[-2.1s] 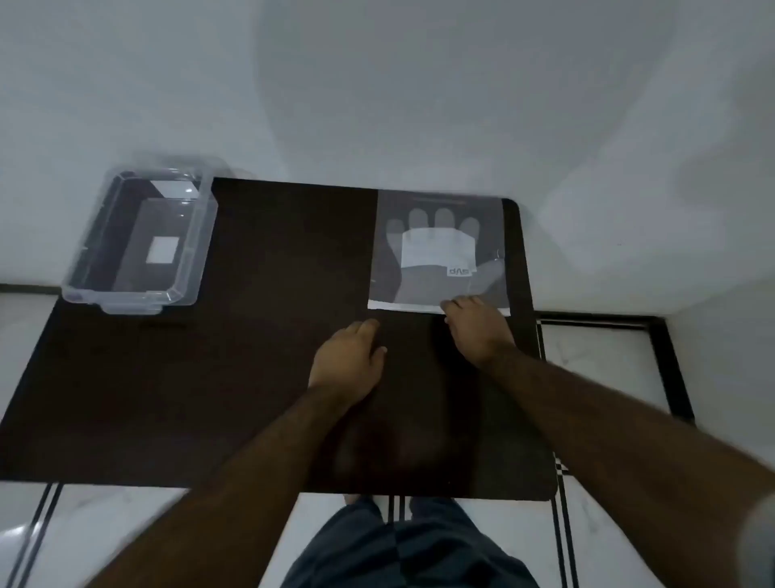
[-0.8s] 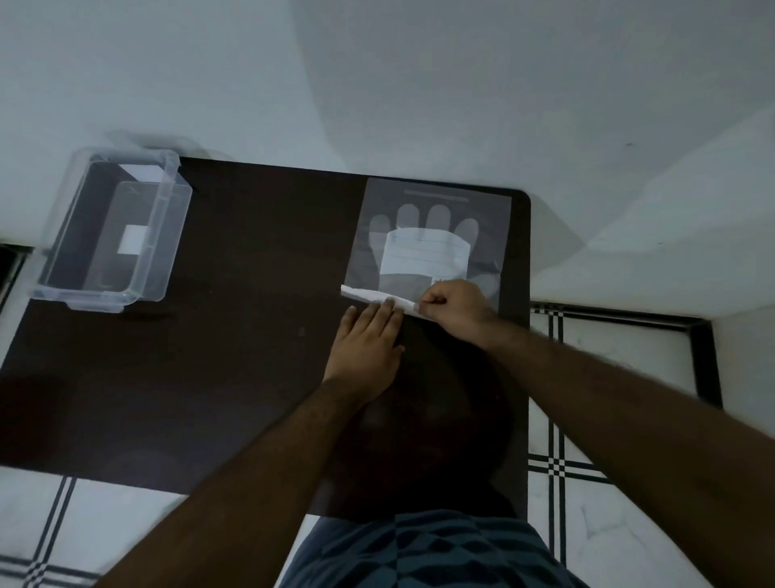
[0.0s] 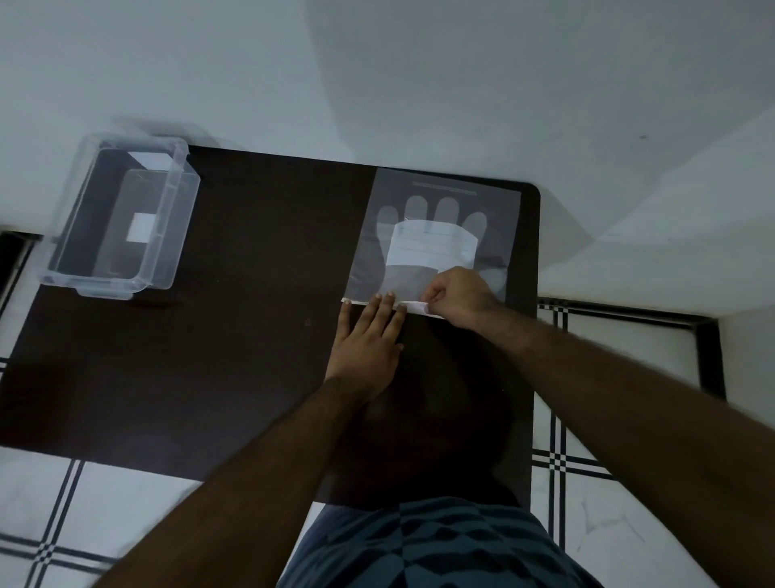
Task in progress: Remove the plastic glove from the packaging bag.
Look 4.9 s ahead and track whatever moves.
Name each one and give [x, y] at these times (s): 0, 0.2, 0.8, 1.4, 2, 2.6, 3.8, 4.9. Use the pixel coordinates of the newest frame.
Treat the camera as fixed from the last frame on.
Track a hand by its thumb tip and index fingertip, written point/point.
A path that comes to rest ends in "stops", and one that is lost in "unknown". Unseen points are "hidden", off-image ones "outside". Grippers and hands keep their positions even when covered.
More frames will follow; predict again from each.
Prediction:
clear plastic packaging bag: [434, 244] [435, 242] [432, 244] [432, 243] [432, 241] [426, 239] [417, 236] [415, 241]
translucent plastic glove: [430, 247] [430, 247] [430, 247] [430, 247] [430, 247] [430, 247] [411, 245] [388, 277]
left hand: [400, 342]/[398, 302] [399, 341]/[394, 300] [400, 334]/[395, 301] [386, 324]/[390, 296] [387, 311]/[388, 293] [383, 293]/[373, 291] [371, 294]/[370, 289] [368, 315]/[362, 318]
right hand: [427, 307]/[423, 302] [428, 301]/[422, 296] [429, 310]/[421, 302] [431, 304]/[419, 300] [438, 274]/[430, 269] [437, 272]/[430, 267] [421, 274]/[419, 269] [390, 271]/[406, 240]

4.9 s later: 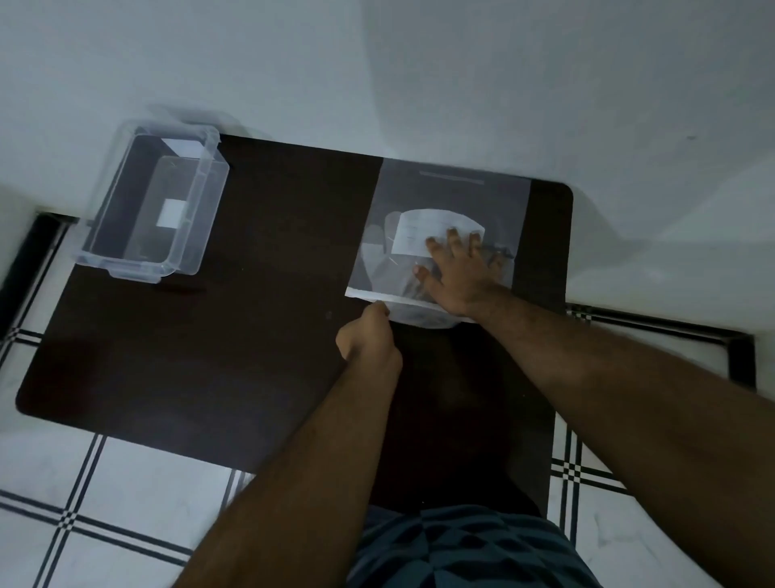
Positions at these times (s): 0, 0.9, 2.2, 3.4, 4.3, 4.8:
translucent plastic glove: [412, 274] [359, 397] [351, 398] [354, 408] [390, 410] [421, 396]
translucent plastic glove: hidden hidden hidden hidden [357, 398] [375, 400]
left hand: [390, 311]/[384, 314] [322, 424]/[321, 429] [285, 449]/[291, 441] [318, 452]/[329, 419] [361, 442]/[372, 407] [362, 440]/[374, 405]
right hand: [414, 268]/[432, 237] [383, 308]/[389, 278] [326, 431]/[332, 429] [353, 431]/[353, 432] [418, 400]/[419, 397] [435, 348]/[424, 355]

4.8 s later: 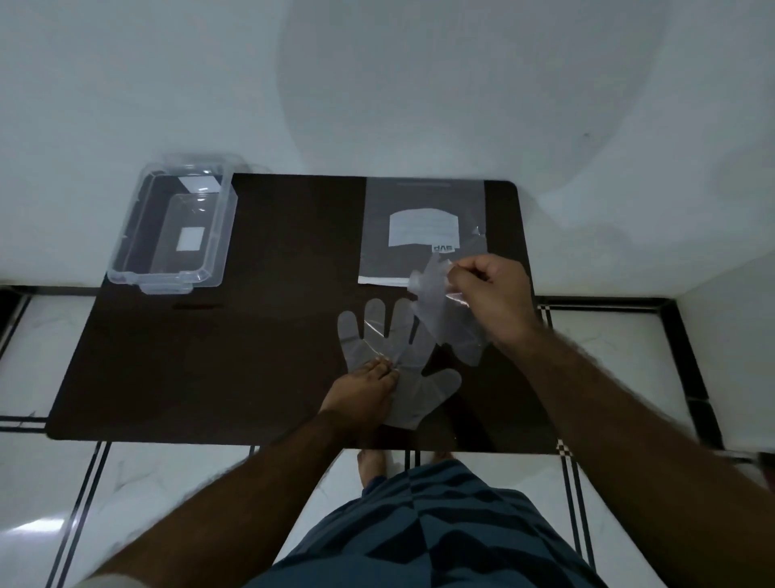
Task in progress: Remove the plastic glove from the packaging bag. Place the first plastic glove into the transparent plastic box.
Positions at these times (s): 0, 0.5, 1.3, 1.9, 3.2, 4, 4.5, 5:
translucent plastic glove: [448, 309] [459, 294] [388, 226] [248, 175] [69, 31] [165, 223] [176, 232] [187, 235]
translucent plastic glove: [395, 367] [382, 377] stops
left hand: [395, 391]/[398, 365] [381, 274]/[369, 236] [313, 165]/[325, 141] [157, 138]/[149, 104] [17, 57]/[17, 56] [132, 255]/[139, 256] [147, 265]/[151, 262] [163, 254]/[157, 262]
right hand: [452, 270]/[446, 275] [437, 243]/[434, 247] [410, 177]/[401, 165] [214, 133]/[198, 124] [94, 54]/[92, 54] [181, 254]/[186, 262] [183, 266]/[192, 260] [185, 244]/[185, 214]

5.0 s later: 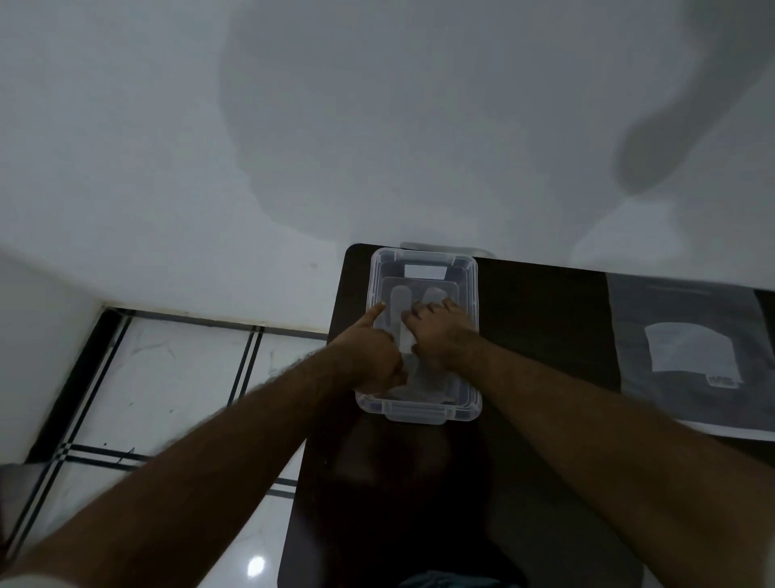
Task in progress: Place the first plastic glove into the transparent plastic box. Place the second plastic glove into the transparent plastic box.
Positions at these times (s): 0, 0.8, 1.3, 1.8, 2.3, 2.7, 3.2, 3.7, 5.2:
translucent plastic glove: [677, 562] [677, 562] [677, 562] [677, 562] [677, 562] [677, 562] outside [584, 478] [416, 287]
left hand: [408, 372]/[385, 371] [410, 367]/[392, 361] [402, 376]/[383, 367] [441, 387]/[419, 391] [639, 584]/[627, 575] outside outside [563, 455]/[565, 460] [382, 331]/[381, 327]
right hand: [410, 348]/[404, 307] [410, 316]/[406, 277] [418, 365]/[422, 345] [481, 401]/[468, 383] outside outside outside [649, 473]/[645, 466] [446, 333]/[450, 335]

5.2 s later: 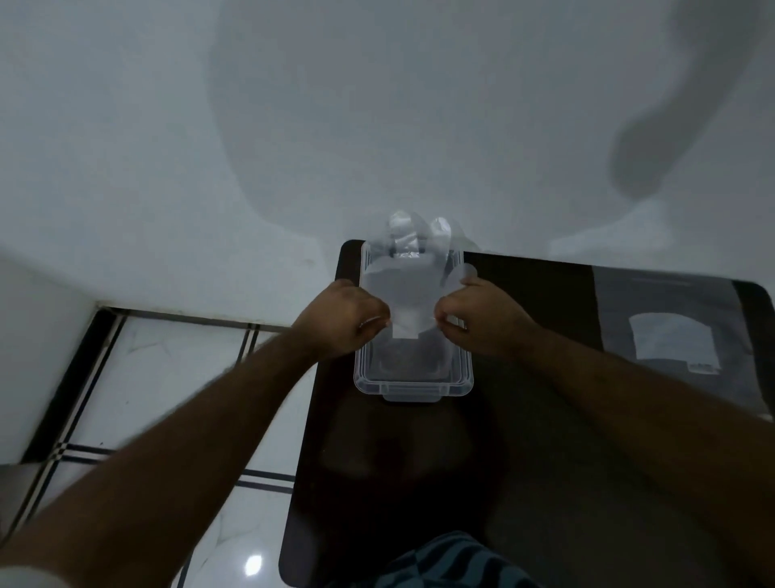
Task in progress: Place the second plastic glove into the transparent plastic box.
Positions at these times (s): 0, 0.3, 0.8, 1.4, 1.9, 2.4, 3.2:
translucent plastic glove: [414, 279] [411, 302] [407, 319] stops
left hand: [382, 321]/[381, 317] [385, 339]/[374, 344] [393, 362]/[383, 360] [408, 332]/[370, 319] [409, 327]/[371, 317] [404, 316]/[374, 310] [393, 335]/[382, 328]
right hand: [444, 322]/[448, 325] [444, 346]/[447, 347] [425, 361]/[434, 354] [414, 363]/[410, 348] [416, 362]/[408, 347] [418, 363]/[408, 347] [424, 354]/[411, 338]

